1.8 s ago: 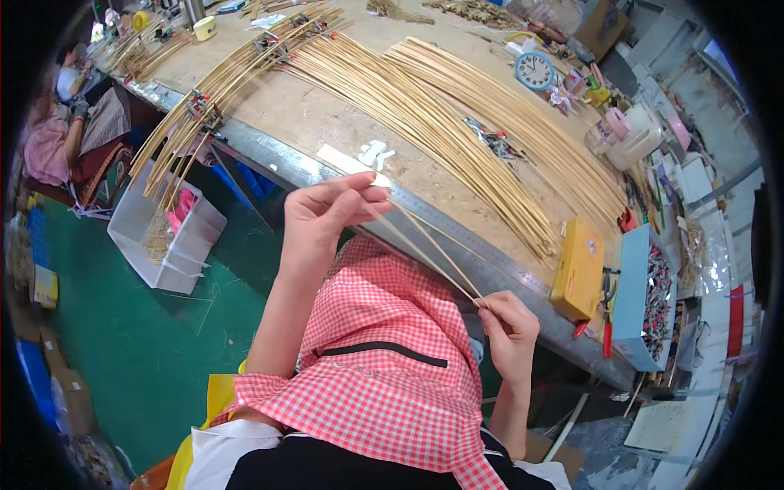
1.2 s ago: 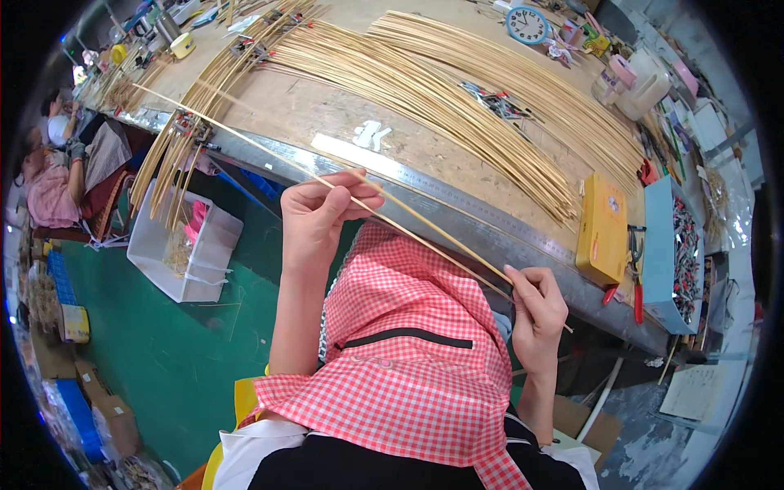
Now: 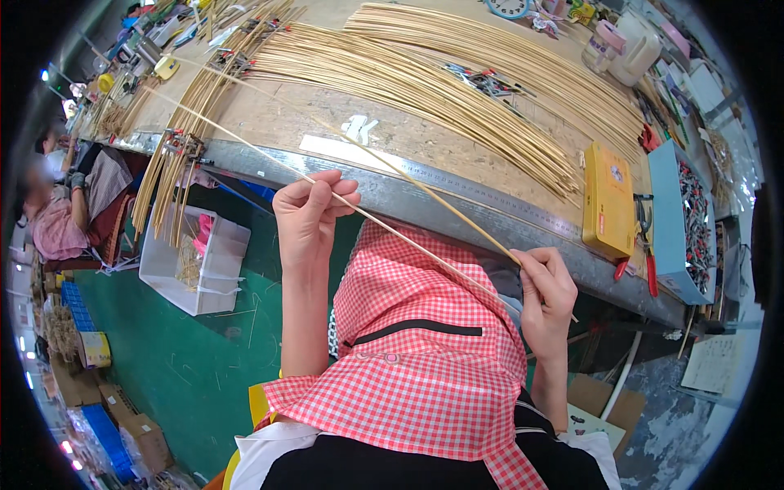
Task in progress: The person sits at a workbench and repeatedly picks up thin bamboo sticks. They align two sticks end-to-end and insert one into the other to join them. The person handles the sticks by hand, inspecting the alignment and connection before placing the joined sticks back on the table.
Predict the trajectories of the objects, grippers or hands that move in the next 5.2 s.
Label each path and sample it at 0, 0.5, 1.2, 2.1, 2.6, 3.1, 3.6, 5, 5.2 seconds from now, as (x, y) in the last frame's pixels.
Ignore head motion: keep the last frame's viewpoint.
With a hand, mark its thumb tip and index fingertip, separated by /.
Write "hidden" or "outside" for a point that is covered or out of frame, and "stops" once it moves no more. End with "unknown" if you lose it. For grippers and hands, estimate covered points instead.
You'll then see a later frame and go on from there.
bunch of thin bamboo sticks: (343, 196) (345, 197) (351, 205) (342, 200) (342, 195) (338, 194) (344, 196) (563, 95) (584, 96)
left hand: (317, 184)/(334, 174) (336, 190)/(351, 174) (334, 189)/(347, 180) (329, 185)/(342, 179) (335, 182)/(348, 174) (319, 182)/(333, 169) (359, 197)/(374, 193) (475, 210)/(481, 198) (442, 187)/(454, 173)
right hand: (525, 273)/(519, 253) (511, 287)/(499, 262) (540, 178)/(543, 173) (548, 184)/(545, 177) (585, 252)/(584, 242) (539, 283)/(537, 270) (470, 277)/(471, 265) (504, 179)/(509, 169) (501, 147)/(502, 148)

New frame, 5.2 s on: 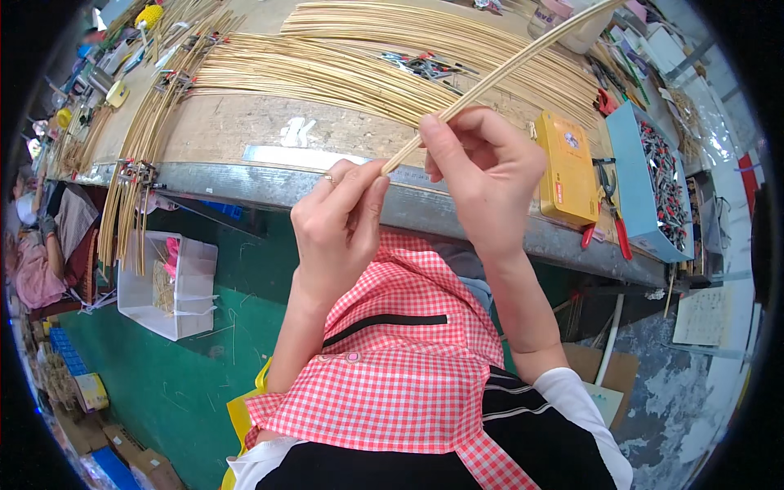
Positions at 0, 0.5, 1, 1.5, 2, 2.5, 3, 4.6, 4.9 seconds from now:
bunch of thin bamboo sticks: (514, 61) (369, 52) (374, 52) (388, 53) (454, 65) (533, 106) (543, 116) (569, 198) (571, 213)
small metal clip: hidden hidden (503, 125) (503, 125) (504, 110) (458, 200) (459, 200) (428, 250) (425, 248)
left hand: (374, 180)/(385, 163) (306, 187)/(315, 179) (308, 189)/(318, 181) (315, 188)/(325, 184) (356, 202)/(367, 203) (398, 228)/(405, 226) (403, 231)/(410, 230) (405, 258)/(410, 247) (403, 261)/(413, 259)
right hand: (424, 129)/(427, 129) (420, 67)/(424, 59) (391, 112)/(402, 91) (442, 109)/(445, 94) (507, 120)/(511, 114) (469, 209)/(461, 191) (469, 209)/(463, 193) (436, 252)/(426, 235) (436, 252)/(425, 236)

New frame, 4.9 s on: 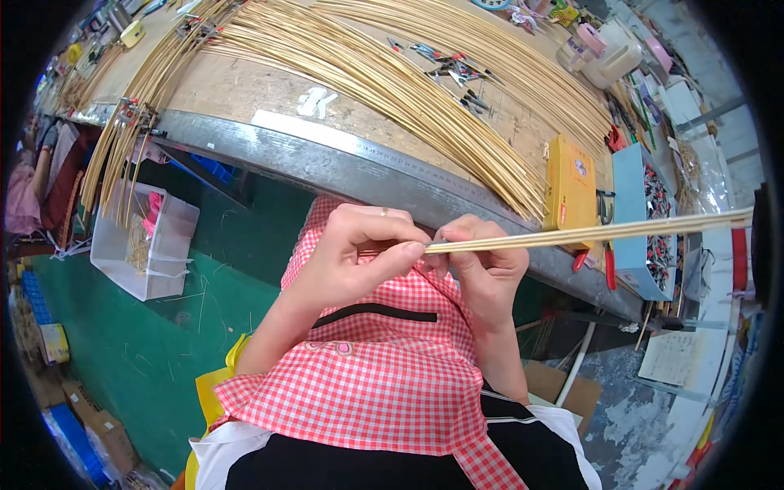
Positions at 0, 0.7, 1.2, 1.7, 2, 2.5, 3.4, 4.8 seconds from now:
bunch of thin bamboo sticks: (588, 234) (588, 251) (588, 191) (569, 193) (544, 226) (509, 233) (471, 184) (465, 209)
small metal clip: (439, 243) (442, 255) (429, 249) (356, 282) hidden hidden hidden hidden
small metal clip: hidden hidden hidden hidden hidden hidden (468, 95) (435, 230)
left hand: (420, 252)/(428, 251) (425, 260)/(436, 264) (408, 238)/(414, 253) (398, 235)/(410, 200) (402, 246)/(408, 227) (397, 241)/(407, 221) (390, 212)/(393, 208) (406, 225)/(409, 218)
right hand: (451, 249)/(444, 231) (457, 256)/(447, 243) (488, 248)/(483, 209) (404, 246)/(400, 231) (405, 247)/(402, 222) (489, 236)/(485, 226) (480, 95)/(479, 93) (436, 240)/(430, 220)

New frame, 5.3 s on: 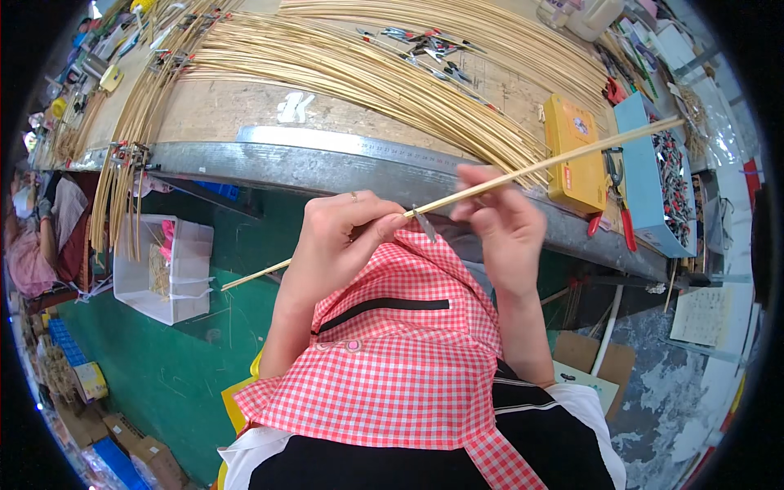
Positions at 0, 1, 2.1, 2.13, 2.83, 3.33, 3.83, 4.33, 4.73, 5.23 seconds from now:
bunch of thin bamboo sticks: (447, 200) (439, 227) (406, 204) (405, 205) (393, 199) (409, 213) (411, 220) (448, 236) (435, 199) (153, 146)
small metal clip: hidden (278, 273) hidden hidden hidden hidden hidden hidden (305, 220) hidden
small metal clip: (425, 225) hidden hidden hidden hidden hidden hidden (416, 264) (579, 233) hidden
small metal clip: hidden hidden (452, 67) (452, 69) (450, 197) (428, 226) (431, 235) (588, 238) (658, 255) hidden
left hand: (396, 221)/(397, 214) (409, 235)/(408, 227) (379, 213)/(382, 215) (380, 214)/(383, 216) (382, 204)/(382, 201) (395, 216)/(397, 211) (407, 226)/(408, 220) (283, 179)/(296, 164) (219, 183)/(220, 164) (135, 197)/(132, 189)
right hand: (468, 205)/(462, 187) (459, 232)/(463, 204) (462, 63)/(453, 58) (461, 63)/(452, 58) (467, 207)/(462, 185) (431, 242)/(424, 218) (434, 254)/(432, 211) (621, 201)/(603, 201) (675, 237)/(671, 232) (654, 219)/(648, 200)

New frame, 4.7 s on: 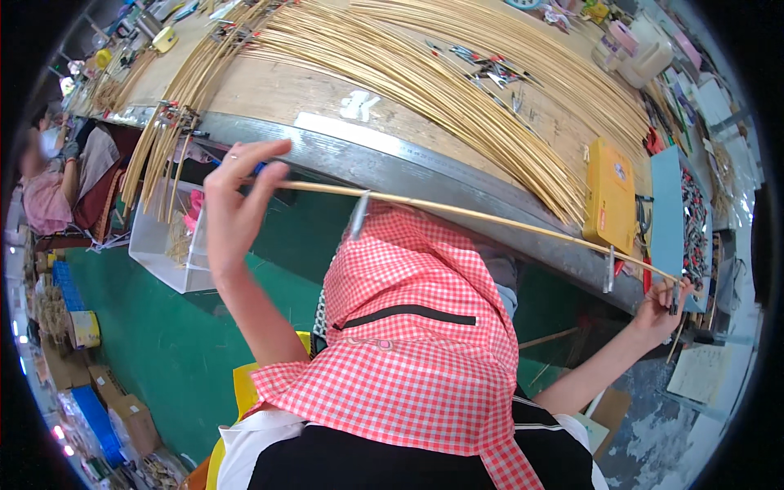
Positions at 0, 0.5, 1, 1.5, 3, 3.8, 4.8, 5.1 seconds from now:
bunch of thin bamboo sticks: (490, 218) (211, 110) (196, 60) (204, 54) (198, 79) stops
bunch of thin bamboo sticks: hidden hidden hidden hidden (405, 167) (386, 169) (385, 180) (384, 180)
left hand: (280, 162)/(283, 143) (182, 157)/(181, 149) (139, 141)/(137, 134) (143, 152)/(142, 139) (388, 162)/(400, 149) (387, 169)/(400, 160) (386, 172)/(397, 169) (390, 172)/(401, 171)
right hand: (689, 290)/(686, 284) (672, 269)/(670, 251) (661, 243)/(652, 227) (580, 110)/(582, 108) (495, 244)/(495, 242) (502, 259)/(497, 226) (536, 188)/(537, 182) (561, 207)/(564, 201)

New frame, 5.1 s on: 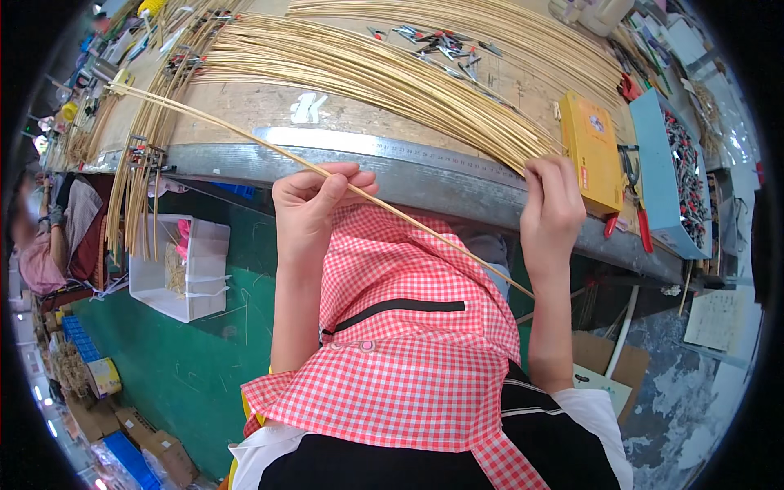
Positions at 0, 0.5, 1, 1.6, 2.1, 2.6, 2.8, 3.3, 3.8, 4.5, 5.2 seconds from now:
bunch of thin bamboo sticks: (337, 181) (330, 179) (319, 183) (475, 75) (503, 56) (466, 36) (389, 48) (439, 64) (529, 86) (577, 126) (587, 161)
small metal clip: hidden hidden hidden hidden hidden hidden hidden (473, 58) (457, 187) (499, 176) hidden
left hand: (340, 172)/(353, 169) (329, 177)/(344, 165) (350, 193)/(360, 183) (466, 141)/(466, 107) (435, 165)/(437, 153) (380, 145)/(383, 133) (333, 152)/(340, 143) (365, 169)/(374, 162) (395, 187)/(402, 180) (413, 206)/(424, 200) (433, 231)/(441, 239)
right hand: (533, 173)/(536, 166) (496, 256)/(491, 237) (450, 258)/(451, 241) (463, 22)/(454, 6) (449, 136)/(450, 127) (403, 94)/(409, 98) (388, 74)/(389, 80) (471, 60)/(483, 65) (477, 196)/(465, 176) (502, 184)/(494, 166) (457, 238)/(447, 218)

